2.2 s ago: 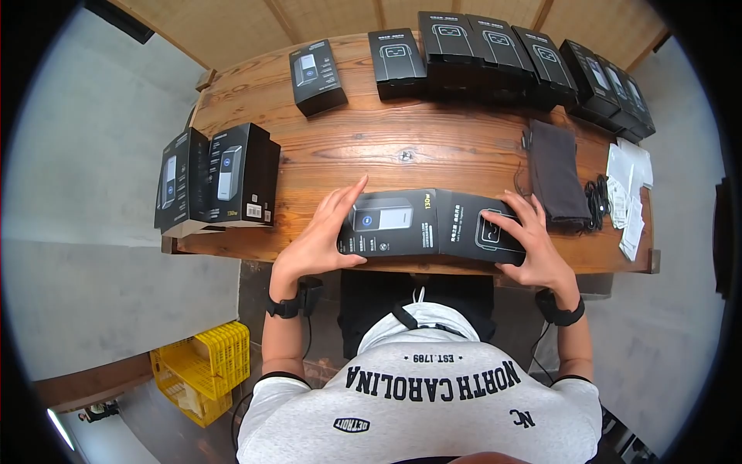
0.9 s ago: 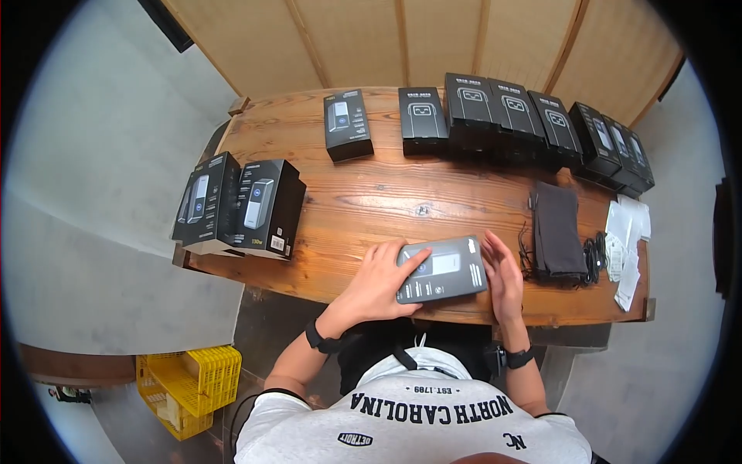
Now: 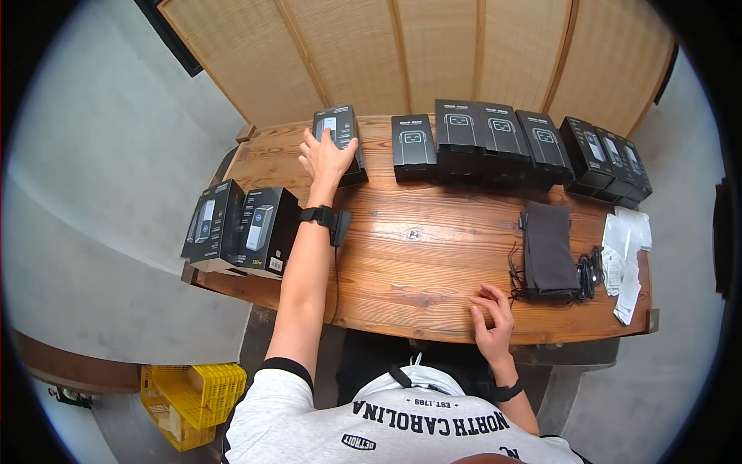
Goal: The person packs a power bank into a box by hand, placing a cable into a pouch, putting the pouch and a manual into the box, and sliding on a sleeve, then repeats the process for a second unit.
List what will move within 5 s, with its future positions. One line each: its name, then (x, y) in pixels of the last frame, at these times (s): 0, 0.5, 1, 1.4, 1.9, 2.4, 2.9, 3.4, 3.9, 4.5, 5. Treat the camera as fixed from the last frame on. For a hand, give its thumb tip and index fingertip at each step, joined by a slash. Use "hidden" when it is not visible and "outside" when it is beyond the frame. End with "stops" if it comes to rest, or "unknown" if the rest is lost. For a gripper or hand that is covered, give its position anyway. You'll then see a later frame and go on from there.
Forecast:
black printed box sleeve: (335, 130) (335, 139) (316, 135) (312, 136) stops
sleeved power bank box: (354, 172) (342, 177) (322, 170) (316, 171) (321, 168) stops
black box with smiley drawing: (413, 146) (413, 146) (413, 146) (413, 146) (414, 146) (409, 147) (402, 222) (425, 273) (423, 273) (424, 276) (415, 280)
left hand: (353, 142)/(323, 131) (385, 160)/(368, 136) (359, 136)/(340, 141) (351, 131)/(345, 132) (411, 139)/(383, 119) (427, 148)/(398, 119) (408, 235)/(388, 189) (410, 304)/(405, 261) (415, 259)/(390, 204) (406, 274)/(397, 224) (375, 283)/(387, 258)
right hand: (475, 309)/(474, 300) (475, 308)/(474, 301) (476, 306)/(475, 301) (475, 306)/(474, 302) (473, 308)/(472, 302) (474, 307)/(474, 302) (467, 307)/(466, 299) (448, 307)/(448, 288) (429, 299)/(444, 267) (461, 287)/(463, 267) (455, 296)/(455, 274)

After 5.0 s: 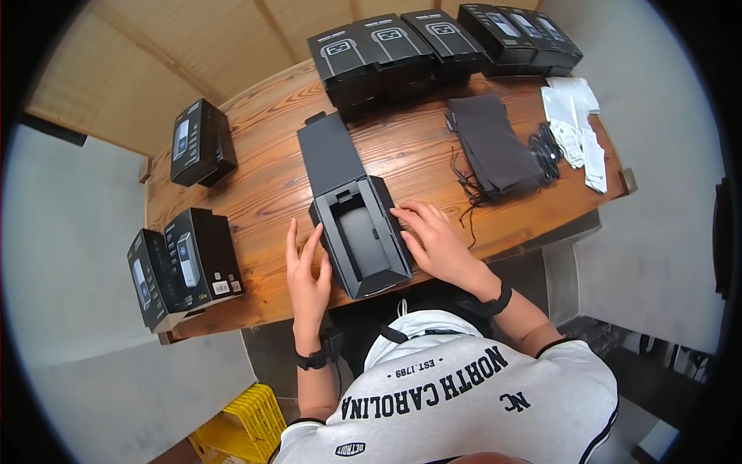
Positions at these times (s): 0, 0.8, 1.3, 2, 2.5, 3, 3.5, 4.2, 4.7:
black box with smiley drawing: (361, 233) (359, 235) (354, 218) stops
gray drawstring pouch: (493, 142) (490, 139) (487, 167) (456, 282) (428, 267) (427, 269) (422, 271) (432, 273) (434, 257)
coiled black cable: hidden hidden hidden (549, 155) (542, 148) (492, 180) (419, 271) hidden hidden
left hand: (321, 256)/(319, 226) (377, 298)/(377, 292) (386, 282)/(387, 256) (423, 300)/(428, 291) (388, 279)/(389, 273) (393, 282)/(397, 272) (401, 290)/(404, 278) (384, 309)/(391, 304) (345, 277)/(357, 267)
right hand: (409, 233)/(398, 211) (518, 184)/(514, 176) (504, 190)/(502, 176) (562, 160)/(561, 153) (542, 156)/(550, 152) (503, 183)/(498, 169) (439, 277)/(425, 258) (475, 252)/(460, 240) (517, 216)/(505, 201)

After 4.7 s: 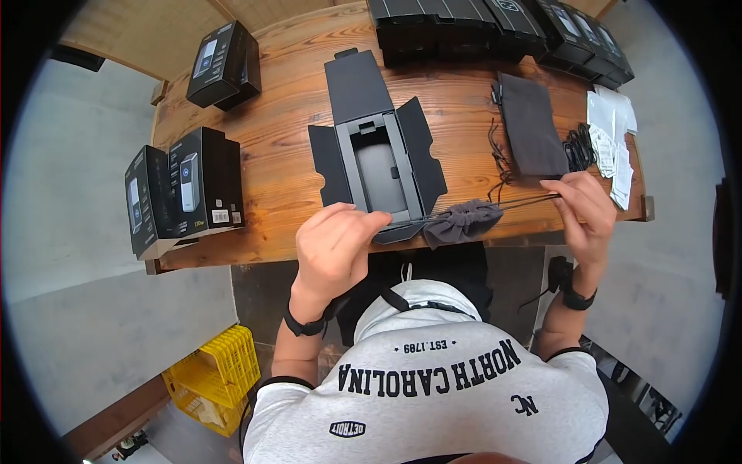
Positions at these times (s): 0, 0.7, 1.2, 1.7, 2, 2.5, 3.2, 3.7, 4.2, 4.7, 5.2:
gray drawstring pouch: (463, 222) (488, 269) (449, 257) (401, 183) (377, 141) (373, 150) (368, 153) (373, 162) (377, 167) stops
left hand: (366, 222)/(384, 213) (455, 297)/(466, 265) (418, 310)/(416, 286) (377, 223)/(378, 222) (368, 198)/(371, 183) (386, 201)/(383, 182) (374, 204)/(384, 194) (368, 220)/(380, 209) (360, 205)/(376, 196) (300, 197)/(300, 175) (302, 197)/(303, 175)
right hand: (554, 201)/(548, 182) (490, 282)/(490, 237) (448, 188)/(432, 172) (426, 181)/(402, 181) (397, 166)/(386, 145) (401, 168)/(389, 153) (391, 177)/(387, 173) (403, 207)/(398, 206) (513, 179)/(509, 165) (618, 170)/(632, 174) (633, 173)/(636, 179)

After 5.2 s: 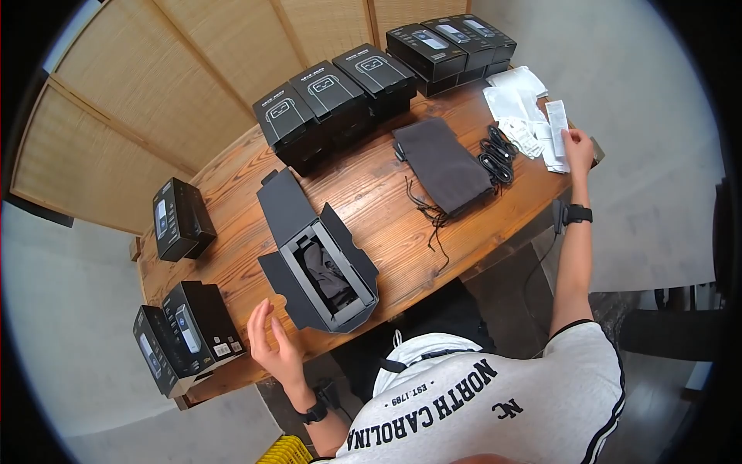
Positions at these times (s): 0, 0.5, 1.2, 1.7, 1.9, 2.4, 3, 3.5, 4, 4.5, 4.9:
black box with smiley drawing: (325, 271) (325, 271) (325, 271) (329, 276) (327, 276) (326, 268) (329, 271) (325, 269) (324, 254) stops
white paper manuals: (558, 125) (521, 128) (342, 243) (321, 283) (321, 281) (321, 281) (321, 281) hidden hidden hidden hidden
left hand: (273, 318)/(266, 302) (274, 321)/(269, 305) (301, 313)/(273, 289) (313, 319)/(290, 291) (310, 317)/(285, 290) (365, 318)/(344, 284) (348, 313)/(347, 290) (344, 311)/(331, 286) (321, 308)/(313, 284) (325, 309)/(327, 285) (326, 308)/(331, 285)
right hand: (560, 131)/(567, 134) (521, 132)/(527, 127) (361, 236)/(352, 205) (345, 273)/(334, 254) (352, 267)/(336, 246) (355, 282)/(342, 271) (311, 211)/(309, 200) (345, 298)/(324, 286) (359, 291)/(338, 275) (360, 291)/(340, 274) (360, 289)/(347, 274)

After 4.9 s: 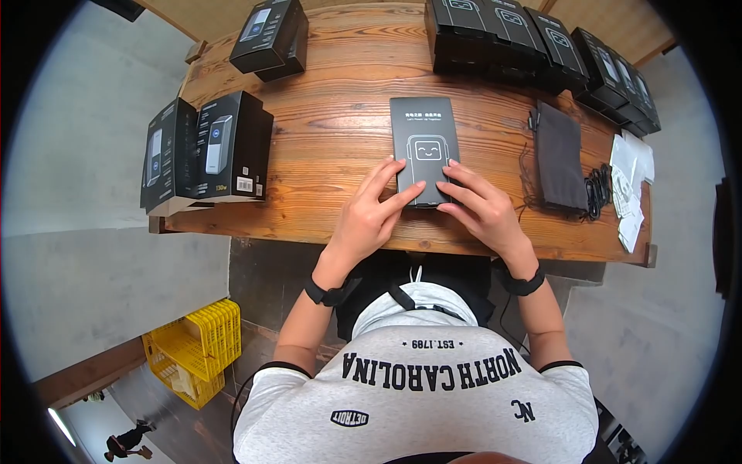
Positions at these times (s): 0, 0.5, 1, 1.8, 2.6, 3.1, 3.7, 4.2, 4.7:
black box with smiley drawing: (424, 151) (423, 152) (431, 149) (445, 156) (489, 158) (494, 200) (489, 215) (482, 207) hidden
black printed box sleeve: (168, 155) (168, 155) (166, 153) (162, 154) (314, 158) (403, 188) (392, 202) (383, 196) (441, 205)
left hand: (394, 204)/(423, 185) (363, 193)/(366, 156) (184, 177)/(127, 178) (173, 180)/(135, 177) (281, 228)/(241, 128) (365, 226)/(376, 149) (349, 230)/(368, 155) (352, 194)/(326, 153) (406, 244)/(415, 183)
right hand: (443, 208)/(443, 186) (432, 201)/(433, 175) (433, 198)/(455, 137) (461, 214)/(482, 148) (505, 220)/(533, 154) (515, 244)/(524, 185) (520, 253)/(503, 203) (512, 220)/(525, 172) (482, 194)/(472, 157)

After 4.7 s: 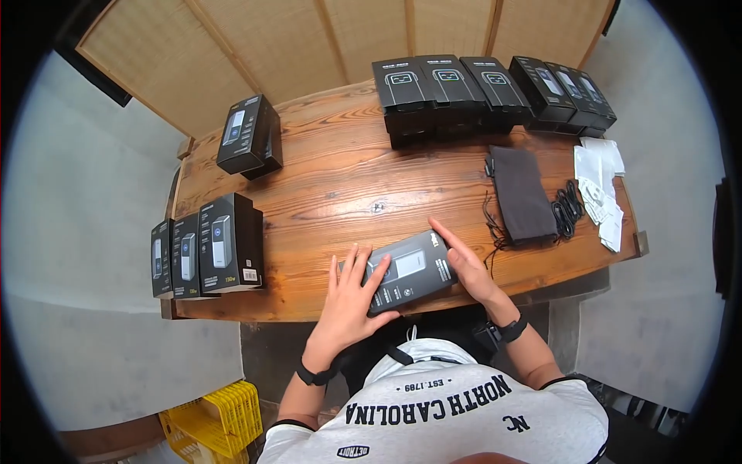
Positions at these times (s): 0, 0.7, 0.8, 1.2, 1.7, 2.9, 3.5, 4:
black printed box sleeve: (408, 271) (304, 139) (296, 134) stops
black box with smiley drawing: (400, 85) (400, 85) (400, 85) (400, 85) (400, 85) (398, 137) (408, 195) (409, 240)
left hand: (390, 310)/(386, 256) (321, 162)/(313, 140) (315, 152)/(306, 130) (314, 151)/(303, 126) (368, 246)/(360, 216) (359, 113)/(368, 96) (330, 127)/(332, 122) (348, 149)/(328, 126)
right hand: (445, 253)/(434, 221) (454, 263)/(448, 251) (454, 263)/(448, 252) (456, 264)/(451, 253) (534, 241)/(527, 226) (495, 226)/(494, 203) (424, 214)/(441, 176) (448, 237)/(446, 219)

